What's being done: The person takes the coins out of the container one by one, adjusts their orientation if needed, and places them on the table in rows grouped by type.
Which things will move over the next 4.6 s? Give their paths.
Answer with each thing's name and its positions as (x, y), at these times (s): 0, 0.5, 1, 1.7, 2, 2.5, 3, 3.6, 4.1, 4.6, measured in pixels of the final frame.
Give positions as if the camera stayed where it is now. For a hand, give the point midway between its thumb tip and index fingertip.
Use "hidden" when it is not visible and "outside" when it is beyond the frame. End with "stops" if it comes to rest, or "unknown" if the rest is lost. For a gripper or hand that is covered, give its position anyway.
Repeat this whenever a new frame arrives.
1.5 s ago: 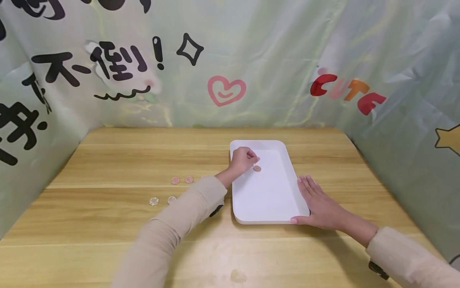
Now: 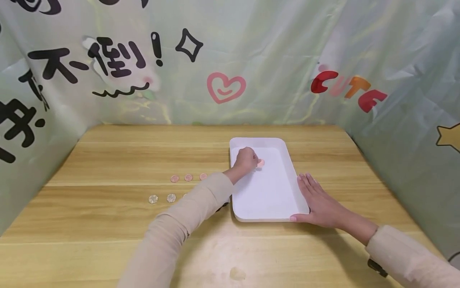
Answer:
pink copper coin: (260, 163) (260, 162) (250, 164) (232, 169) (222, 171) (204, 175) (184, 176) (159, 180) stops
left hand: (262, 163) (262, 162) (251, 165) (234, 170) (223, 172) (204, 177) (181, 177) (158, 183) stops

